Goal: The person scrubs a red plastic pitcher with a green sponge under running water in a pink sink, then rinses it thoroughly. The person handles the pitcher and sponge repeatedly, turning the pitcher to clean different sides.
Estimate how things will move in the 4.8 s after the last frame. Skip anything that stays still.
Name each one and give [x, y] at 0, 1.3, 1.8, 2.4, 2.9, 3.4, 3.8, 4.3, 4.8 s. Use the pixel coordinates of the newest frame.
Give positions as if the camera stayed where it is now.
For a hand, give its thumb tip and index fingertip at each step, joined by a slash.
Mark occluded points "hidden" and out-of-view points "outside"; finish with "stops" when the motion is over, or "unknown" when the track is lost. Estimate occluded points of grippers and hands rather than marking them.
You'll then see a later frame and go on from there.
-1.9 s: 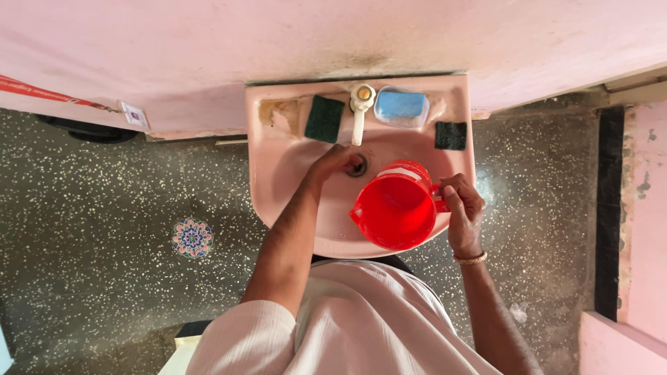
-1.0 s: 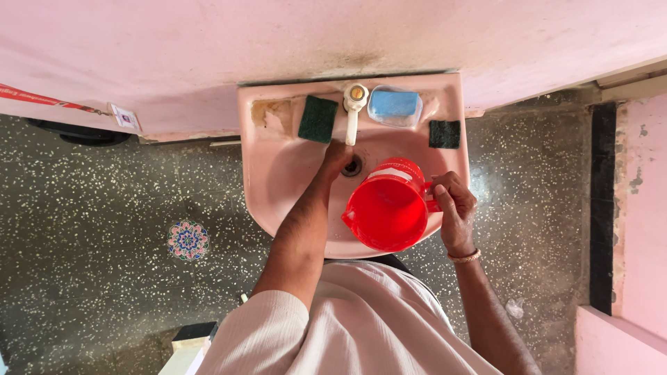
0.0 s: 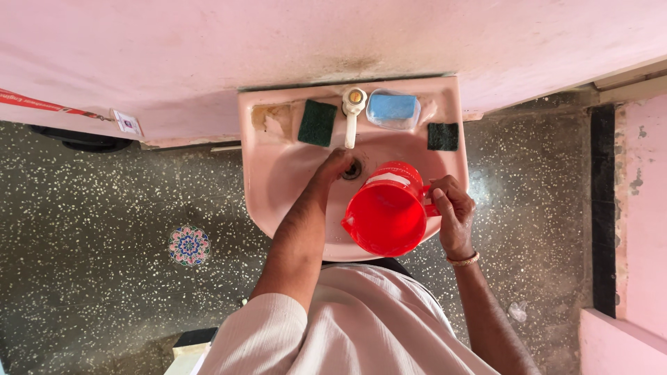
red plastic pitcher: [387, 209] [401, 179] [397, 172] [385, 169] [378, 173] [361, 172] [355, 173] [358, 173] [363, 175]
left hand: [353, 152]/[354, 159] [355, 146]/[359, 152] [354, 141]/[362, 151] [340, 141]/[355, 149] [341, 138]/[347, 163] [317, 141]/[314, 167] [309, 148]/[303, 154] [319, 154]/[309, 163] [320, 153]/[320, 168]
right hand: [438, 189]/[429, 201] [445, 202]/[434, 198] [432, 202]/[425, 211] [424, 201]/[413, 199] [422, 204]/[408, 203] [389, 215]/[384, 210] [387, 210]/[387, 204] [407, 189]/[413, 182] [409, 186]/[411, 186]

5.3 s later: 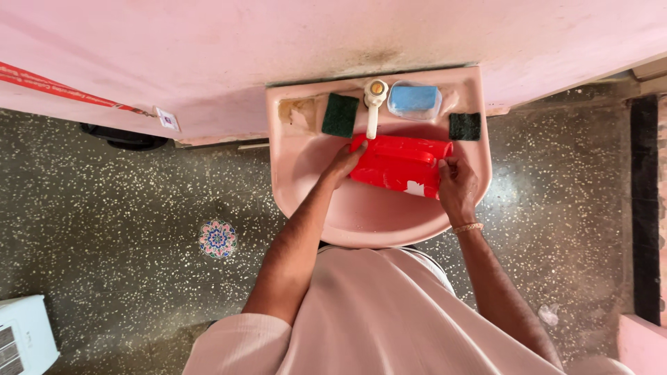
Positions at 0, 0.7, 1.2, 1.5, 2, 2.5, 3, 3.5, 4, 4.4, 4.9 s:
red plastic pitcher: [396, 165] [403, 165] [386, 181] [378, 177] [378, 181] [376, 189] [360, 184] [358, 185] [375, 182] [391, 172] [382, 173]
left hand: [365, 143]/[363, 147] [379, 138]/[365, 133] [362, 149]/[351, 156] [365, 144]/[364, 145] [363, 148]/[365, 139] [360, 150]/[361, 149] [345, 150]/[343, 150] [338, 148]/[336, 152] [362, 147]/[362, 146] [378, 136]/[373, 136] [368, 141]/[363, 143]
right hand: [442, 162]/[443, 165] [444, 157]/[454, 146] [430, 155]/[431, 161] [423, 152]/[421, 158] [418, 154]/[417, 161] [414, 159]/[409, 159] [386, 148]/[384, 145] [379, 143]/[377, 142] [404, 146]/[404, 145] [431, 144]/[432, 147] [422, 158]/[427, 151]

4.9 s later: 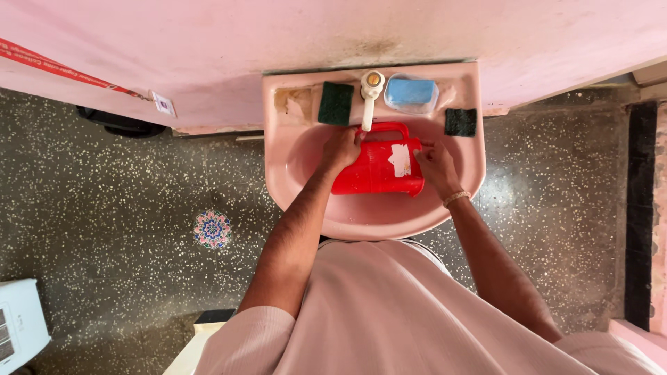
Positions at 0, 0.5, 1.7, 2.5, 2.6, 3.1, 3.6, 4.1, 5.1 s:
red plastic pitcher: [376, 166] [369, 164] [369, 156] [388, 152] [385, 153] [389, 160] [392, 156] [380, 159] [369, 179]
left hand: [363, 133]/[358, 136] [356, 131]/[348, 140] [369, 180]/[364, 130] [369, 184]/[357, 126] [365, 182]/[358, 126] [372, 158]/[367, 127] [370, 133]/[364, 131] [365, 162]/[347, 130] [375, 171]/[347, 134]
right hand: [416, 152]/[422, 145] [409, 140]/[415, 142] [400, 150]/[402, 151] [421, 136]/[420, 136] [419, 149]/[418, 153] [430, 142]/[427, 151] [427, 163]/[424, 161] [423, 161]/[419, 158] [387, 135]/[378, 132]

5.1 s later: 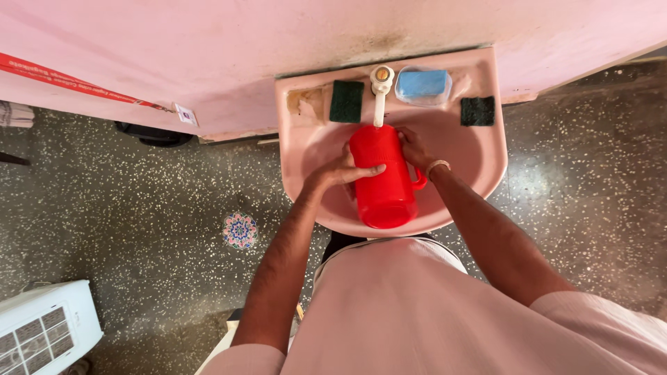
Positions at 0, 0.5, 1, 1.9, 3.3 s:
red plastic pitcher: [381, 177] [381, 170] [390, 164] [393, 171] [379, 174]
left hand: [385, 168]/[357, 133] [363, 149]/[347, 123] [367, 160]/[348, 151] [367, 183]/[356, 169] [351, 183]/[350, 179]
right hand: [398, 131]/[390, 129] [388, 125]/[384, 121] [413, 155]/[416, 140] [412, 181]/[436, 146] [407, 163]/[406, 144]

